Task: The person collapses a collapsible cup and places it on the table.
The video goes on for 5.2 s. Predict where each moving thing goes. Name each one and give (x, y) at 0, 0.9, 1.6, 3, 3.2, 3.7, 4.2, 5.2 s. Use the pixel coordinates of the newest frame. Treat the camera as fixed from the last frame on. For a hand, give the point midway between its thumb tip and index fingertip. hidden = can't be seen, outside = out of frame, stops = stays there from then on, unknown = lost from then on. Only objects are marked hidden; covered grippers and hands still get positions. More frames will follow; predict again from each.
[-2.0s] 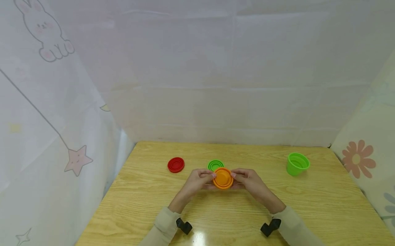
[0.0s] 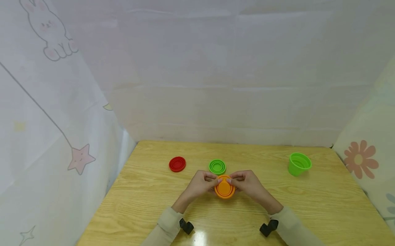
orange collapsible cup: (225, 187) (226, 186) (225, 182) (223, 180) (223, 180) (222, 180) (223, 180) (237, 171)
left hand: (217, 181) (218, 180) (218, 180) (217, 177) (217, 179) (217, 179) (214, 174) (226, 168)
right hand: (222, 180) (223, 182) (224, 178) (224, 180) (224, 180) (226, 180) (225, 177) (240, 169)

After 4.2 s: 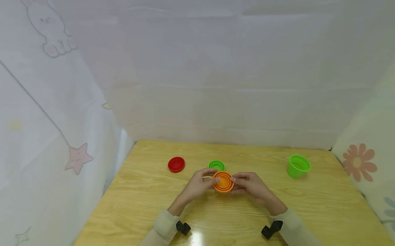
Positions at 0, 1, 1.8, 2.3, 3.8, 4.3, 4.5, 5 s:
orange collapsible cup: (223, 182) (237, 172) (253, 170) (256, 171) stops
left hand: (214, 176) (226, 170) (242, 168) (245, 169) (244, 158) (265, 159) (272, 159) (284, 163)
right hand: (225, 179) (239, 171) (255, 168) (258, 168) (264, 163) (301, 153) (311, 158) (303, 165)

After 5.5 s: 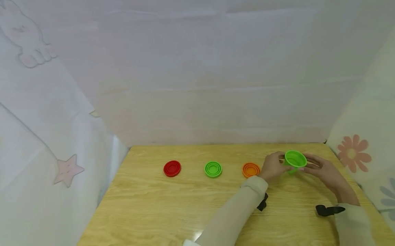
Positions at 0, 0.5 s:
large green collapsible cup: (294, 162) (286, 157)
left hand: (286, 162) (278, 157)
right hand: (296, 161) (287, 157)

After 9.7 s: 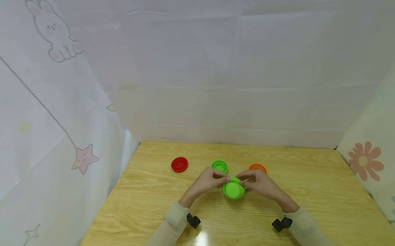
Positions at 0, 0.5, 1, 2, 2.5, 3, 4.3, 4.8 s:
large green collapsible cup: (233, 188) (233, 186) (232, 178) (234, 185) stops
left hand: (226, 180) (225, 177) (221, 173) (223, 178) stops

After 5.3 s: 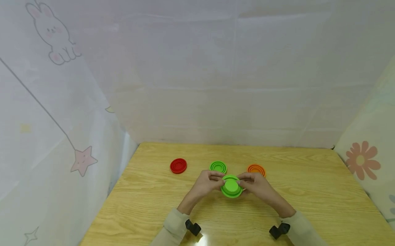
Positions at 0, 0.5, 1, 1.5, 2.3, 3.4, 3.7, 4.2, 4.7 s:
large green collapsible cup: (231, 187) (230, 183) (230, 183) (231, 188) (229, 180) (228, 182) (228, 178) (229, 182) (227, 184)

